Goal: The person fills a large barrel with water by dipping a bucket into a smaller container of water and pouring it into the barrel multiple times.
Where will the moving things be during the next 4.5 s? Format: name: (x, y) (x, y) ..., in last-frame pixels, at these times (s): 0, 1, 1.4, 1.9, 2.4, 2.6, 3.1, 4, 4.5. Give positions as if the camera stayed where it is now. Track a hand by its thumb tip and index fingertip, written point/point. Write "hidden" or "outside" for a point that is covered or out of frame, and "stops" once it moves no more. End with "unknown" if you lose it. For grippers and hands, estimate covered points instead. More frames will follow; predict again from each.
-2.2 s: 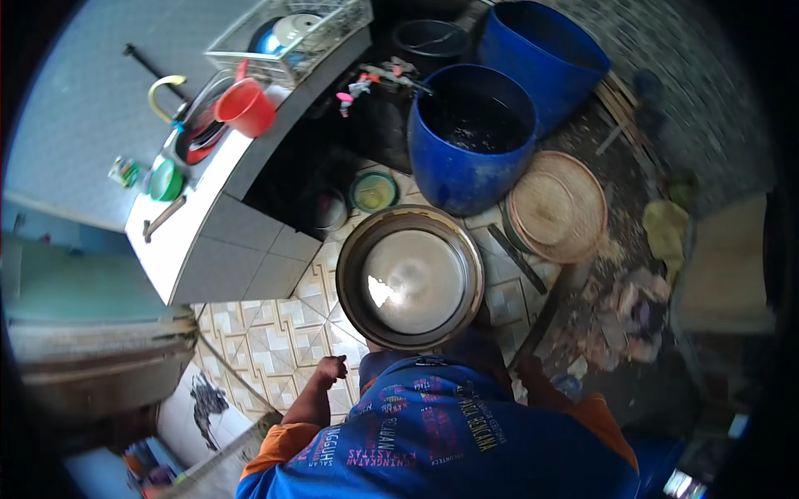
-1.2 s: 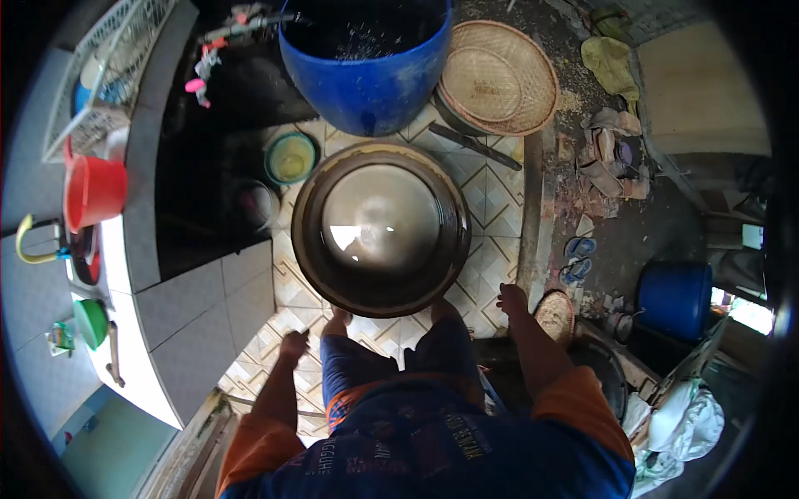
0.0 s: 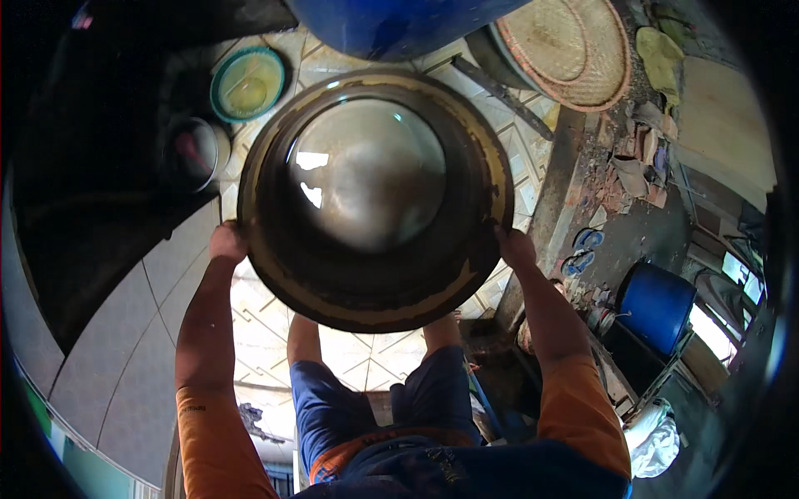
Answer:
large rusty metal barrel with yellow rim: (375, 200) (471, 261) (598, 309) (716, 296) (743, 246) (737, 234) (750, 251) (748, 226) (728, 212)
left hand: (254, 221)/(239, 227) (226, 267)/(217, 278) (259, 283)/(249, 305) (621, 223)/(575, 221) (700, 150)/(696, 158) (711, 147)/(705, 148) (762, 241)/(759, 230) (742, 235)/(736, 244) (713, 261)/(711, 267)
right hand: (497, 226)/(506, 237) (543, 258)/(543, 265) (626, 281)/(617, 285) (714, 293)/(708, 290) (736, 269)/(731, 269) (735, 261)/(730, 262) (750, 264)/(746, 261) (747, 224)/(744, 224) (742, 204)/(739, 200)

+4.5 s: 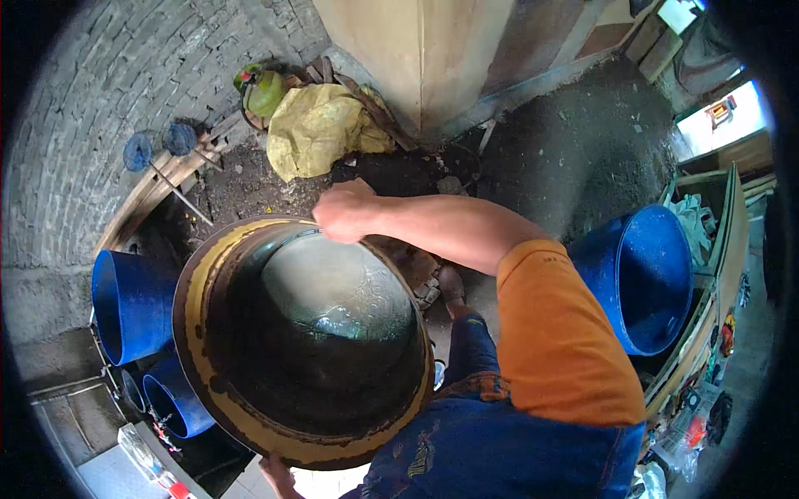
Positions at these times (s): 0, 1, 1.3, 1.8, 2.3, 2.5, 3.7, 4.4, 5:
large rusty metal barrel with yellow rim: (307, 337) (339, 254) (342, 248) (347, 252) stops
left hand: (270, 448)/(267, 454) (282, 341)/(286, 348) (284, 330)/(286, 337) (293, 335)/(295, 347) (285, 362)/(284, 374) (295, 396)/(291, 409) (355, 409)/(356, 415) (415, 400)/(425, 399) (397, 387)/(406, 386)
right hand: (341, 228)/(342, 225) (418, 169)/(433, 164) (419, 167)/(434, 162) (428, 177)/(445, 173) (459, 195)/(473, 203) (507, 291)/(511, 296) (520, 272)/(524, 280) (499, 185)/(515, 192) (465, 188)/(483, 192)

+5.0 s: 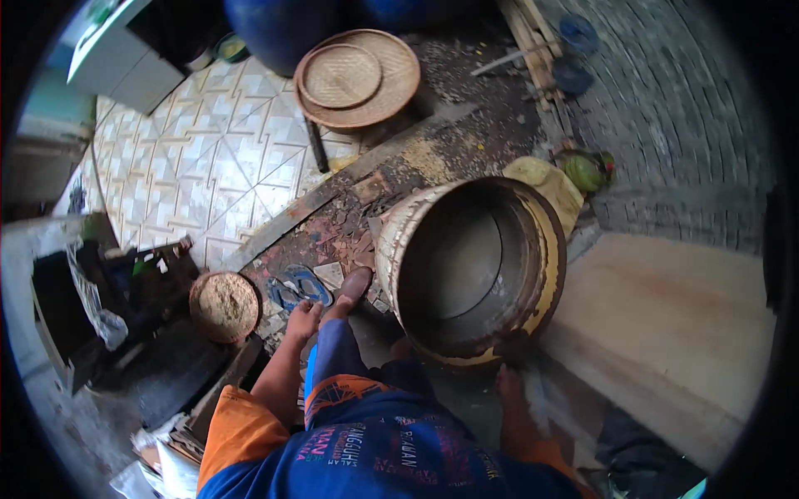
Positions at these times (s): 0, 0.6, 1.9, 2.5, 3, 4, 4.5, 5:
left hand: (320, 304)/(316, 309) (343, 277)/(322, 252) (349, 187)/(342, 168) (345, 188)/(346, 173) (347, 173)/(338, 171) (356, 154)/(343, 157) (351, 174)/(357, 154) (351, 175)/(362, 152)
right hand: (504, 366)/(498, 377) (462, 383)/(450, 387) (520, 320)/(511, 326) (512, 322)/(509, 322) (513, 321)/(511, 322) (519, 316)/(517, 318) stops

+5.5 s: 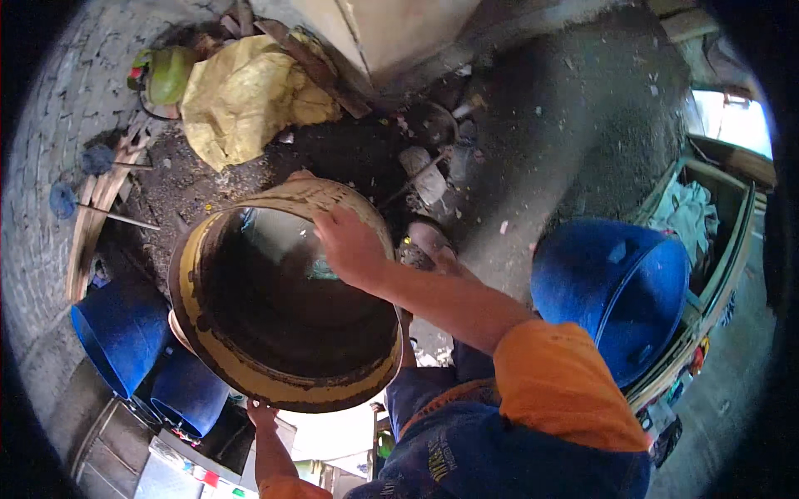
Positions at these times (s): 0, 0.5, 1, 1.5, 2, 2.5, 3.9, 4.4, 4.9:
large rusty metal barrel with yellow rim: (290, 294) (302, 293) (301, 287) (279, 323) (283, 324) (283, 328) (292, 297) (289, 301) (289, 303)
left hand: (260, 391)/(256, 389) (272, 383)/(268, 382) (276, 382)/(272, 377) (307, 376)/(290, 381) (320, 378)/(291, 373) (319, 378)/(290, 375) (277, 380)/(285, 366) (281, 387)/(286, 373) (303, 391)/(308, 375)
right hand: (324, 231)/(327, 224) (347, 224)/(342, 219) (351, 206)/(350, 200) (242, 223)/(223, 202) (200, 284)/(186, 284) (191, 285)/(188, 281) (341, 183)/(326, 160) (374, 202)/(369, 178) (415, 208)/(423, 187)

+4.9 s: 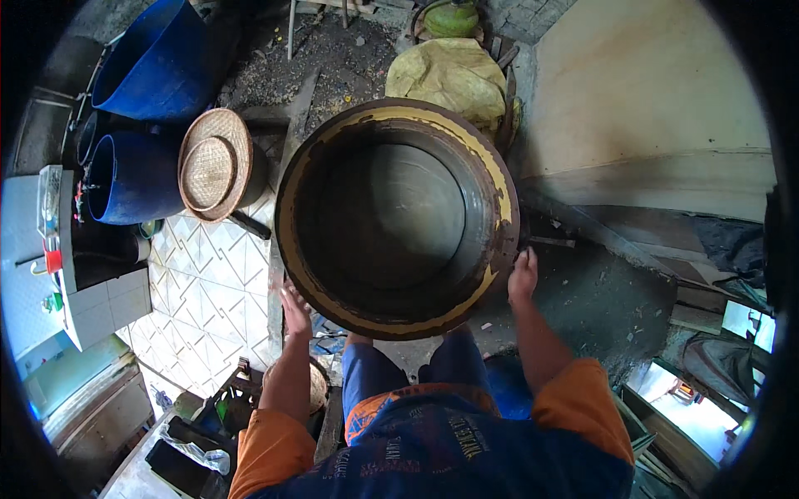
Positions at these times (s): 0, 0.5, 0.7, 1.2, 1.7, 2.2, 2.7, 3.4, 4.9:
left hand: (281, 289)/(288, 282) (272, 377)/(285, 373) (278, 379)/(289, 373) (305, 390)/(308, 385) (290, 329)/(297, 333) (302, 280)/(300, 281) (300, 281)/(295, 282) (325, 409)/(331, 413) (292, 431)/(294, 431)
right hand: (524, 253)/(528, 249) (479, 302)/(480, 304) (475, 298)/(479, 298) (475, 283)/(473, 289) (497, 263)/(499, 265) (508, 260)/(508, 262) (507, 258)/(506, 260) (498, 318)/(500, 323) (339, 251)/(347, 247)

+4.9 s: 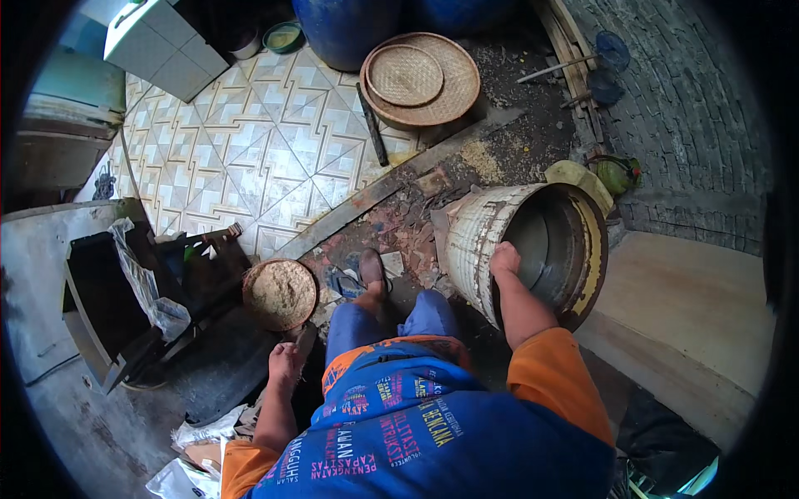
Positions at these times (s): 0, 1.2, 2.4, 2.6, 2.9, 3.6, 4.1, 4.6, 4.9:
left hand: (292, 344)/(293, 346) (239, 177)/(239, 182) (250, 166)/(251, 184) (258, 168)/(260, 188) (249, 127)/(255, 146) (247, 76)/(249, 85) (232, 52)/(234, 62) (234, 59)/(236, 70) (247, 24)/(249, 35)
right hand: (497, 244)/(498, 246) (506, 225)/(505, 230) (357, 146)/(363, 156) (342, 130)/(349, 146) (338, 89)/(350, 93) outside outside outside outside

